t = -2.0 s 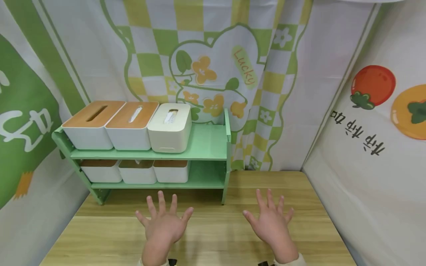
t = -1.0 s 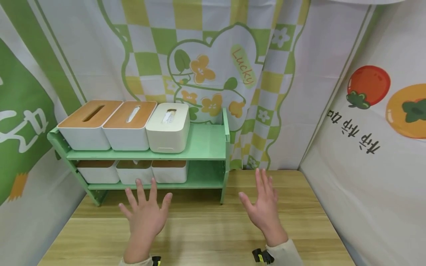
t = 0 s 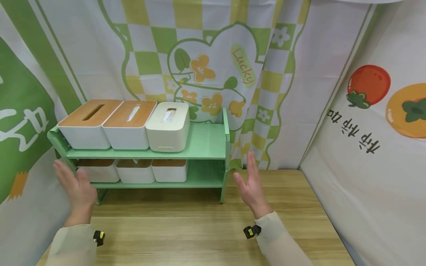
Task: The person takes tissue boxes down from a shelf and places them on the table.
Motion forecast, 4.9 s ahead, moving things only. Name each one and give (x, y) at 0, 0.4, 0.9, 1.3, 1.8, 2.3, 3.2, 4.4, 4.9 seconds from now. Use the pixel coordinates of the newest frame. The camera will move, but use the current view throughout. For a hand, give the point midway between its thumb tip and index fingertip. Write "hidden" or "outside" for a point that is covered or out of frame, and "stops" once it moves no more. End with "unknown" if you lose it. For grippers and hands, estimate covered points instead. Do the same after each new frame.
green two-tier shelf: (147, 154) (147, 154) (147, 154) (147, 155) (147, 155) (149, 155) (150, 156) (159, 161) (171, 161)
cream tissue box: (168, 127) (168, 127) (168, 127) (168, 127) (168, 127) (168, 127) (171, 127) (181, 132) (192, 132)
left hand: (66, 164) (60, 161) (63, 157) (63, 160) (66, 159) (70, 158) (71, 160) (80, 166) (93, 167)
right hand: (235, 162) (231, 159) (227, 157) (223, 158) (223, 157) (224, 157) (226, 158) (238, 165) (249, 166)

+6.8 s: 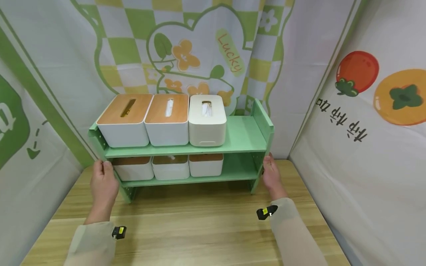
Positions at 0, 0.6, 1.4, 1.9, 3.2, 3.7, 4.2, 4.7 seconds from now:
left hand: (105, 160) (102, 158) (80, 119) (86, 113) (91, 118) stops
right hand: (259, 151) (260, 151) (259, 152) (258, 152) (262, 153) (230, 137) (210, 129) (213, 131)

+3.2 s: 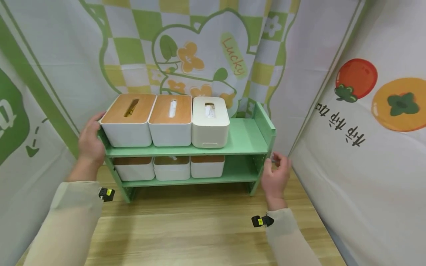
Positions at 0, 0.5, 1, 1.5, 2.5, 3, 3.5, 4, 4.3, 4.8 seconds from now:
cream tissue box: (210, 122) (210, 122) (210, 122) (213, 125) (217, 129) (218, 132) (220, 134) stops
right hand: (263, 156) (233, 139) (213, 130) (216, 132) (214, 136) (215, 137) (217, 142) (216, 142) (217, 142) (222, 142)

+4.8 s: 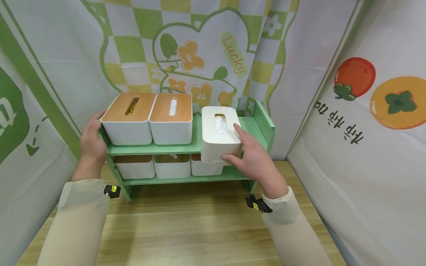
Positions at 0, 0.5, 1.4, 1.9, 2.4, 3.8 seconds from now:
cream tissue box: (222, 134) (223, 135) (222, 138) (223, 139) (226, 139) (230, 165)
right hand: (223, 140) (240, 141) (232, 138) (230, 139) (235, 140) (241, 163)

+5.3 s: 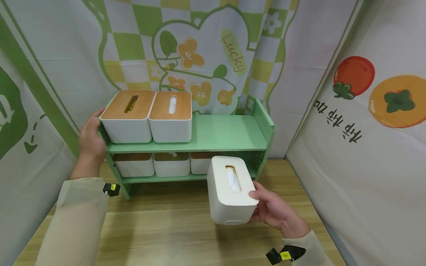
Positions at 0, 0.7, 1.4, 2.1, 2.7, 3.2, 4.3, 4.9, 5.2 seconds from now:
cream tissue box: (232, 190) (234, 198) (233, 209) (235, 212) (237, 212) (236, 212) (259, 211) (275, 208) (283, 205)
right hand: (241, 185) (241, 193) (241, 203) (240, 208) (241, 202) (221, 218) (248, 221) (264, 215) (271, 212)

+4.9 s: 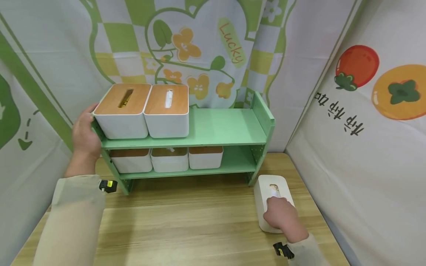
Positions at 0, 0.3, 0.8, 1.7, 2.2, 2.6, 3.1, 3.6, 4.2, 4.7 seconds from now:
cream tissue box: (274, 203) (283, 200) (292, 197) (299, 191) (301, 189) stops
right hand: (263, 210) (271, 207) (280, 202) (289, 192) (291, 191) stops

